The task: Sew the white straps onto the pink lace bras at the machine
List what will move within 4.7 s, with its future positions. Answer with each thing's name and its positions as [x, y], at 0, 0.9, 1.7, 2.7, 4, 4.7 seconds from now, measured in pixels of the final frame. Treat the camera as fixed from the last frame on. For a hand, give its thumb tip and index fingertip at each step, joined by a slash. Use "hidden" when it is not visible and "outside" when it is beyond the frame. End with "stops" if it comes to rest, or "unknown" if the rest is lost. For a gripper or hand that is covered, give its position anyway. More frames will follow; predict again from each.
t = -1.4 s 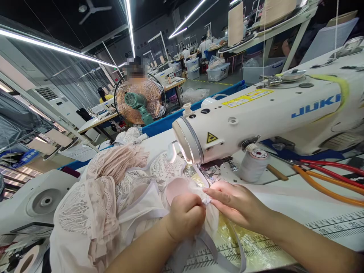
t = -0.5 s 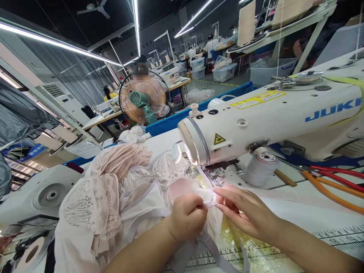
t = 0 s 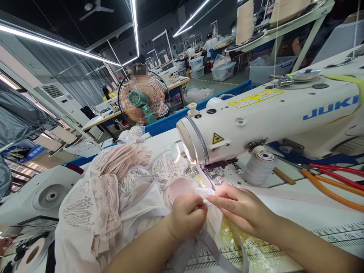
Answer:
left hand: [202, 207]/[204, 217] [206, 194]/[202, 195] [203, 191]/[199, 195] [208, 196]/[202, 199] [208, 196]/[202, 198] [208, 196]/[205, 200]
right hand: [223, 202]/[206, 199] [216, 196]/[210, 192] [213, 204]/[213, 209] [225, 195]/[222, 199] unknown

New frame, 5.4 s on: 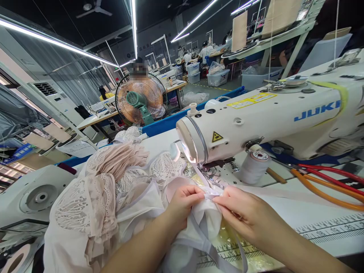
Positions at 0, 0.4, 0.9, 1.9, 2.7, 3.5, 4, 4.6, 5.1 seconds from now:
left hand: [207, 195]/[204, 199] [207, 194]/[203, 199] [207, 194]/[203, 199] [212, 211]/[220, 213] [209, 208]/[214, 212] [208, 207]/[215, 211] [208, 208]/[215, 212] [207, 207]/[213, 209] [204, 208]/[213, 209]
right hand: [220, 204]/[218, 213] [220, 203]/[217, 213] [221, 201]/[226, 215] [219, 207]/[216, 213] [218, 210]/[213, 211] [218, 210]/[213, 209] [218, 209]/[212, 209] [214, 205]/[214, 213] [216, 208]/[218, 219]

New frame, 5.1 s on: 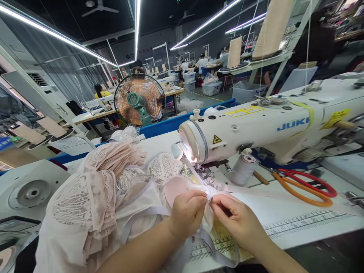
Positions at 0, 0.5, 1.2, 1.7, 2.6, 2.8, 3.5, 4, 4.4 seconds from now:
left hand: [203, 203]/[211, 204] [203, 202]/[211, 202] [208, 196]/[202, 200] [206, 197]/[201, 200] [207, 195]/[201, 197] [209, 198]/[202, 198] [210, 197]/[205, 199] stops
right hand: [212, 203]/[214, 213] [206, 190]/[204, 196] [248, 173]/[251, 181] [256, 171]/[258, 179] [210, 188]/[210, 194] [214, 191]/[209, 194] [213, 192]/[209, 199] stops

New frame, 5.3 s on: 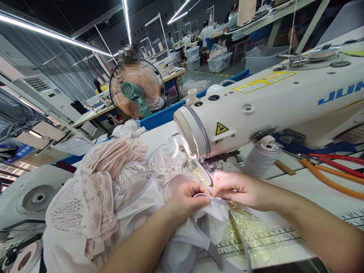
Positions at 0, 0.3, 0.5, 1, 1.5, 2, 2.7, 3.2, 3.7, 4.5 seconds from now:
left hand: [215, 200]/[211, 200] [215, 200]/[211, 200] [215, 201]/[209, 198] [211, 201]/[208, 203] [212, 196]/[202, 202] [213, 197]/[202, 203] [214, 199]/[202, 204] [214, 200]/[204, 205] [218, 209]/[211, 204] [212, 202]/[210, 202]
right hand: [216, 194]/[216, 203] [216, 194]/[216, 203] [216, 194]/[217, 204] [222, 198]/[218, 206] [221, 198]/[227, 207] [224, 197]/[225, 206] [222, 196]/[221, 205] [223, 198]/[224, 207] [217, 198]/[221, 209] [213, 194]/[212, 201]

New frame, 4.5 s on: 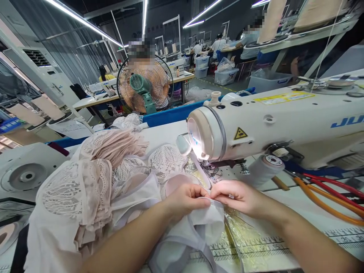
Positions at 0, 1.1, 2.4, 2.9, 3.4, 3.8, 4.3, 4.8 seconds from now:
left hand: [215, 203]/[211, 204] [216, 201]/[210, 202] [213, 194]/[205, 196] [217, 198]/[208, 200] [214, 196]/[207, 198] [212, 194]/[203, 195] [216, 201]/[206, 202] [222, 209]/[210, 205]
right hand: [214, 196]/[211, 203] [215, 195]/[220, 206] [214, 190]/[208, 192] [217, 197]/[214, 205] [216, 197]/[208, 199] [247, 211]/[243, 222] unknown

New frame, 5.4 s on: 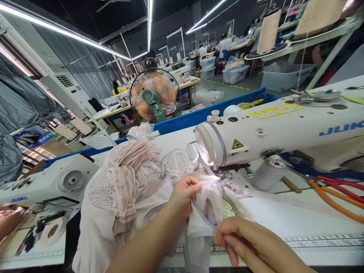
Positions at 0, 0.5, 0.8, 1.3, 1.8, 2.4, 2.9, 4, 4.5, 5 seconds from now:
left hand: [204, 185]/[198, 188] [210, 192]/[207, 196] [213, 194]/[212, 198] [215, 196]/[213, 201] [215, 197]/[215, 201] [216, 198]/[213, 201] [216, 197]/[214, 201] [213, 204]/[216, 205] [211, 207]/[216, 205] [215, 199]/[214, 204]
right hand: [226, 234]/[222, 246] [218, 197]/[217, 206] [227, 200]/[223, 208] [224, 205]/[221, 212] [226, 205]/[221, 212] [227, 205]/[221, 213] [227, 205]/[220, 213] [226, 203]/[221, 213] [223, 206]/[218, 210] [219, 208]/[219, 207]

